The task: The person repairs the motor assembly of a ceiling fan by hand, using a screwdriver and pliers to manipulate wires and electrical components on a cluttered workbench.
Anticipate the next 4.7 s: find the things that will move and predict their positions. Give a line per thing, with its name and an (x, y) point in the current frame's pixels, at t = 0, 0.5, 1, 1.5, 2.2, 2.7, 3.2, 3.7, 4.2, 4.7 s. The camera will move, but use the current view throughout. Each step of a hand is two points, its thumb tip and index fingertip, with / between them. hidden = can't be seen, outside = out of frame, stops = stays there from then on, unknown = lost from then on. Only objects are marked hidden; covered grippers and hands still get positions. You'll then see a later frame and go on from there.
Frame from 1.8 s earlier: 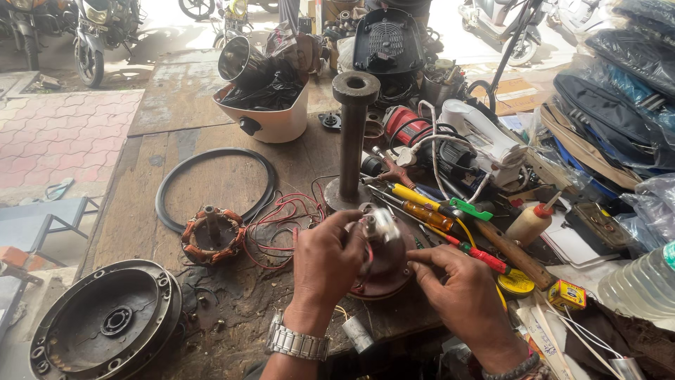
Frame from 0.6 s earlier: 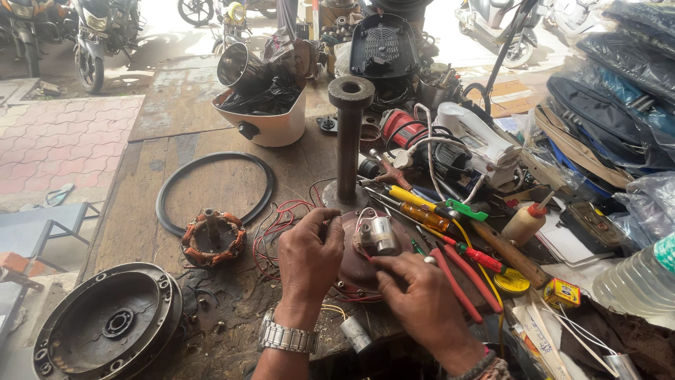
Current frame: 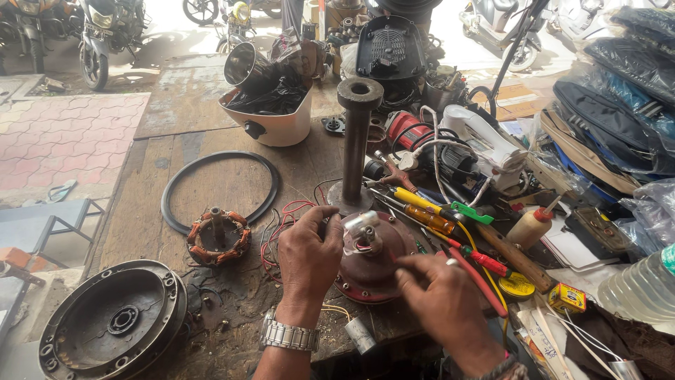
left hand: (336, 217)/(336, 211) (335, 217)/(335, 211) (337, 218)/(336, 211) (337, 217)/(335, 212) (353, 241)/(355, 230) (399, 255)/(356, 192) (398, 252)/(361, 195) (379, 268)/(357, 197) (389, 238)/(344, 202) (382, 264)/(354, 204)
right hand: (399, 275)/(403, 258) (395, 272)/(395, 260) (405, 260)/(409, 249) (405, 263)/(411, 261) (405, 264)/(411, 261) (408, 265)/(415, 258) (414, 261)/(419, 258) (429, 252)/(432, 249) (428, 255)/(432, 254) (412, 258)/(417, 249)

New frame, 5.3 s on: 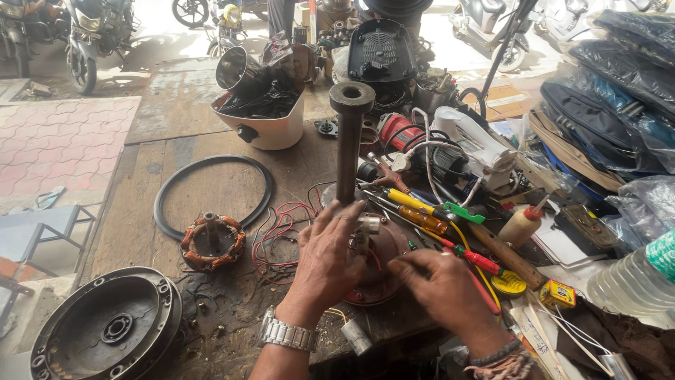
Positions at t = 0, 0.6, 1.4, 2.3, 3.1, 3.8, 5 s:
long red-handled screwdriver: (466, 253) (460, 250) (494, 272) (499, 275) (503, 270) (427, 226) (438, 239)
small green-handled screwdriver: (415, 253) (415, 253) (415, 253) (415, 253) (415, 253) (415, 253) (442, 225)
left hand: (355, 257)/(360, 202) (371, 257)/(347, 219) (317, 252)/(314, 251) (302, 247)/(289, 245) (327, 277)/(327, 270) (349, 256)/(365, 213) (372, 252)/(350, 213)
right hand: (393, 268)/(398, 261) (471, 256)/(468, 242) (483, 280)/(499, 272) (496, 285)/(508, 283) (519, 285)/(517, 275) (438, 246)/(436, 233) (441, 226)/(436, 225)

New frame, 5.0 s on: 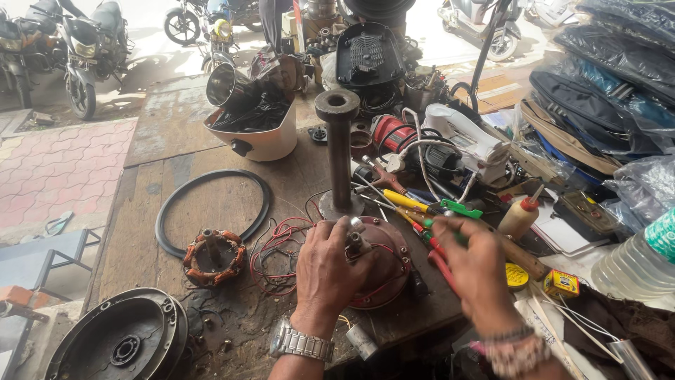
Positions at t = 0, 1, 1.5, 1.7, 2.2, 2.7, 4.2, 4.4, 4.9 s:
small green-handled screwdriver: (435, 226) (399, 260) (400, 260) (400, 256) (395, 253) (398, 251) (400, 253) (403, 259) (388, 256)
left hand: (372, 256)/(347, 219) (366, 242)/(345, 209) stops
right hand: (439, 225)/(434, 225) (399, 272)/(402, 256) (399, 275)/(403, 254) (397, 265)/(401, 246) (403, 256)/(396, 248) (404, 251)/(416, 230) (402, 258)/(402, 252) (396, 259)/(399, 250) (388, 258)/(380, 251)

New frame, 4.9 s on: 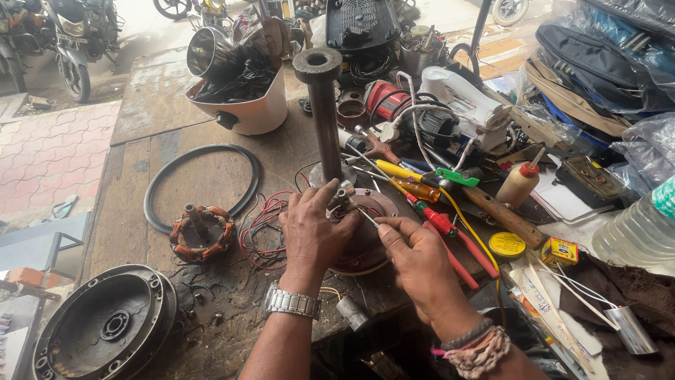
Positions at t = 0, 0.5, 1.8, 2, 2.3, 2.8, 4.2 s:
small green-handled screwdriver: (381, 228) (365, 219) (382, 222) (389, 223) (385, 220) (390, 222) (409, 215)
left hand: (358, 213)/(336, 181) (355, 216)/(335, 181) (360, 216)/(333, 184) (360, 217)/(333, 185) (362, 217)/(333, 186) (363, 219)/(334, 185) (381, 235)/(379, 226)
right hand: (380, 229)/(373, 223) (374, 238)/(369, 215) (380, 235)/(385, 197) (385, 232)/(388, 202) (386, 229)/(398, 221) (388, 233)/(394, 211) (388, 221)/(386, 217)

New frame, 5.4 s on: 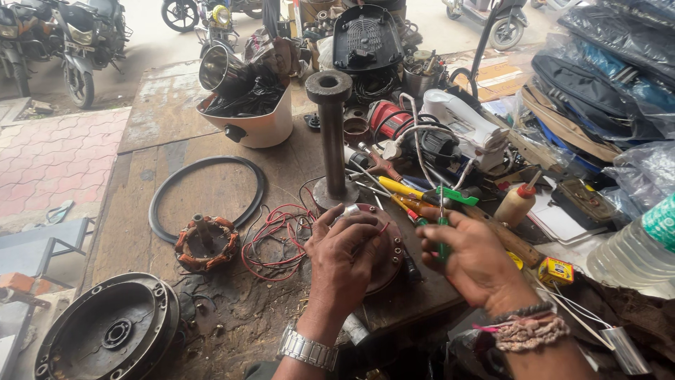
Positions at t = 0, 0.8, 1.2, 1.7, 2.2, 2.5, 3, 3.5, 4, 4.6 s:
red-handled pliers: hidden (441, 258) (437, 257) (434, 232) (463, 232) (393, 251) (400, 243) (411, 239) (403, 238) (404, 235)
small green-handled screwdriver: (442, 224) (417, 264) stops
left hand: (380, 238)/(380, 231) (371, 232)/(372, 220) (371, 234)/(372, 219) (371, 226)/(372, 213) (367, 218)/(369, 211) (368, 220)/(368, 211) (371, 220)/(372, 210) (373, 220)/(374, 211) (370, 218)/(370, 211) (365, 215)/(366, 208)
right hand: (432, 230)/(426, 217) (451, 282)/(459, 263) (448, 294)/(457, 272) (483, 236)/(456, 219) (455, 260)/(445, 249) (399, 287)/(395, 254) (399, 294)/(403, 247) (390, 279)/(402, 259) (399, 274)/(391, 264) (401, 270)/(402, 239)

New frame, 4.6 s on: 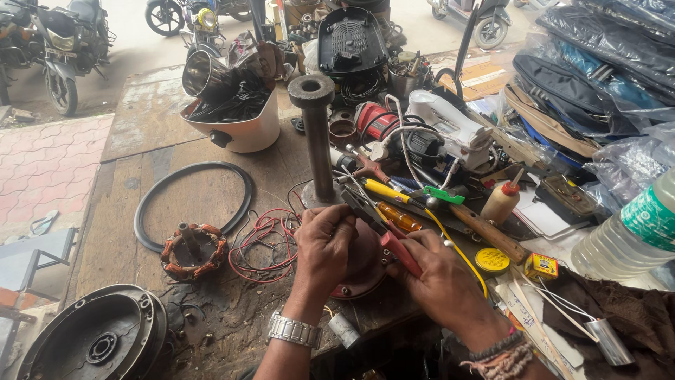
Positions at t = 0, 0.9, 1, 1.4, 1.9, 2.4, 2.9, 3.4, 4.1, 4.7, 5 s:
red-handled pliers: (386, 237) (422, 240) (415, 245) (408, 245) (389, 248) (385, 236) (386, 237) (385, 233) (394, 242) (422, 238) (408, 234)
left hand: (352, 217)/(353, 210) (357, 226)/(353, 217) (356, 229)/(351, 221) (354, 229)/(351, 221) (358, 225)/(355, 216) (354, 228)/(358, 222) (358, 226)/(355, 217) (354, 233)/(358, 223) (359, 230)/(360, 220) (356, 226)/(357, 217) (362, 231)/(362, 223)
right hand: (389, 271)/(390, 240) (440, 237)/(401, 238) (432, 252)/(399, 239) (423, 259)/(388, 255) (390, 290)/(387, 263) (393, 270)/(388, 236) (396, 271)/(397, 249) (392, 252)/(384, 228) (400, 272)/(398, 280) (423, 265)/(432, 239) (406, 243)/(406, 217)

